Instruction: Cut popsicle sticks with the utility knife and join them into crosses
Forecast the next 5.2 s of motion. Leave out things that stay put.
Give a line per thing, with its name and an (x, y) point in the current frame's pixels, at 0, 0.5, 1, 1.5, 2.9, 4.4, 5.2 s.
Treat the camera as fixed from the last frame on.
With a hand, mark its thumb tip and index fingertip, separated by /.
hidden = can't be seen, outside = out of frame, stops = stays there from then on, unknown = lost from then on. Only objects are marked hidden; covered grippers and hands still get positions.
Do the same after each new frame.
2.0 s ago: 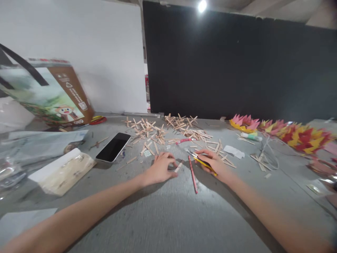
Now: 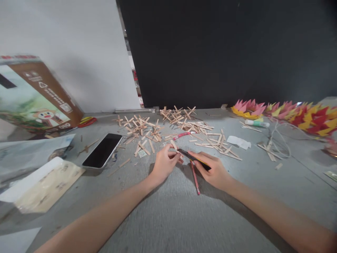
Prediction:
right hand: (197, 162)/(188, 153) (196, 163)/(187, 153) (196, 166)/(186, 155) (196, 166)/(186, 155) (195, 169)/(184, 158) (195, 163)/(185, 158) (197, 169)/(187, 155)

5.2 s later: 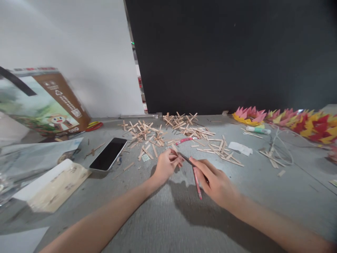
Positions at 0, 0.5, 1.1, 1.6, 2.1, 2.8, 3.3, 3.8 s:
yellow and black utility knife: (192, 165) (198, 160) (199, 160) (199, 161) (199, 177) (194, 177) (195, 177) (188, 176)
wooden popsicle stick: (175, 150) (179, 149) (182, 151) (180, 168) (180, 176) (179, 176) stops
left hand: (184, 157)/(179, 158) (184, 156)/(181, 158) (184, 158)/(182, 162) (179, 177)/(176, 171) (181, 187)/(187, 170) (181, 189)/(185, 171) stops
right hand: (199, 173)/(190, 159) (199, 164)/(193, 155) (200, 164)/(193, 158) (199, 164)/(193, 154) (202, 180)/(188, 173) (196, 180)/(185, 176) (197, 181)/(188, 178) (198, 176)/(197, 182)

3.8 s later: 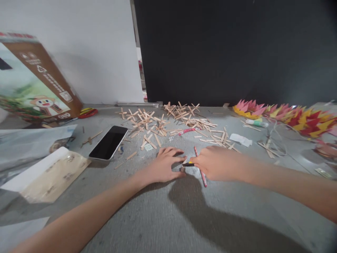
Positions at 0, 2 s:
right hand: (204, 165)/(203, 171) (204, 166)/(193, 168)

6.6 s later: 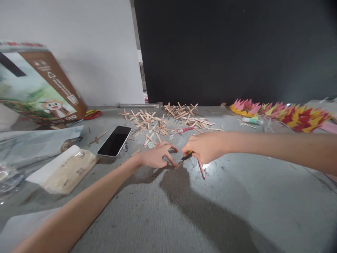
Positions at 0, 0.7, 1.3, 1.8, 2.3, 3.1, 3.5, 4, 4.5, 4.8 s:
left hand: (167, 164)/(177, 171) (177, 157)/(184, 158) stops
right hand: (199, 156)/(187, 159) (195, 157)/(192, 162) (195, 156)/(187, 157) (197, 156)/(186, 158) (203, 163)/(190, 162) (204, 165)/(189, 162) (192, 157)/(186, 157) (199, 161)/(188, 162) unknown

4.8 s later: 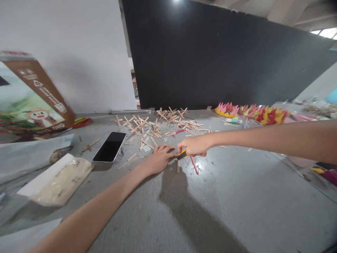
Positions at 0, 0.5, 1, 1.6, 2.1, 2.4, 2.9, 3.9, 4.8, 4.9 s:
yellow and black utility knife: (182, 154) (183, 154) (182, 154) (182, 155) (182, 154) (183, 154) (186, 152) (192, 147) stops
wooden popsicle stick: (178, 165) (178, 165) (178, 166) (178, 165) (178, 165) (178, 164) (178, 165) (178, 137) stops
left hand: (170, 157)/(178, 157) (170, 157)/(179, 156) (171, 157)/(179, 157) (170, 158)/(179, 157) (171, 157)/(179, 157) (170, 158)/(179, 157) (170, 157)/(179, 157) (181, 141)/(182, 141) stops

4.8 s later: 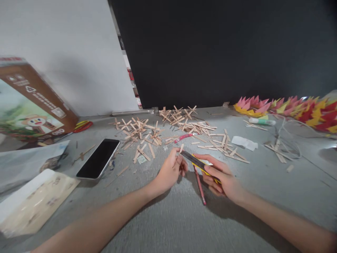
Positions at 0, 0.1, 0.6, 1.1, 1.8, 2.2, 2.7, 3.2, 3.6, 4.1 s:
left hand: (185, 154)/(186, 155) (184, 153)/(185, 155) (184, 154)/(181, 163) (184, 155)/(185, 159) (183, 157)/(188, 153) (184, 155)/(189, 153) (184, 154)/(188, 153) (185, 157)/(188, 152) (184, 155)/(188, 152) (185, 154)/(183, 158)
right hand: (204, 165)/(194, 157) (204, 165)/(194, 158) (203, 174)/(195, 159) (203, 174)/(194, 160) (202, 175)/(194, 162) (203, 169)/(194, 158) (203, 168)/(194, 158) (199, 177)/(192, 162) (202, 173)/(193, 161) (201, 174)/(194, 161)

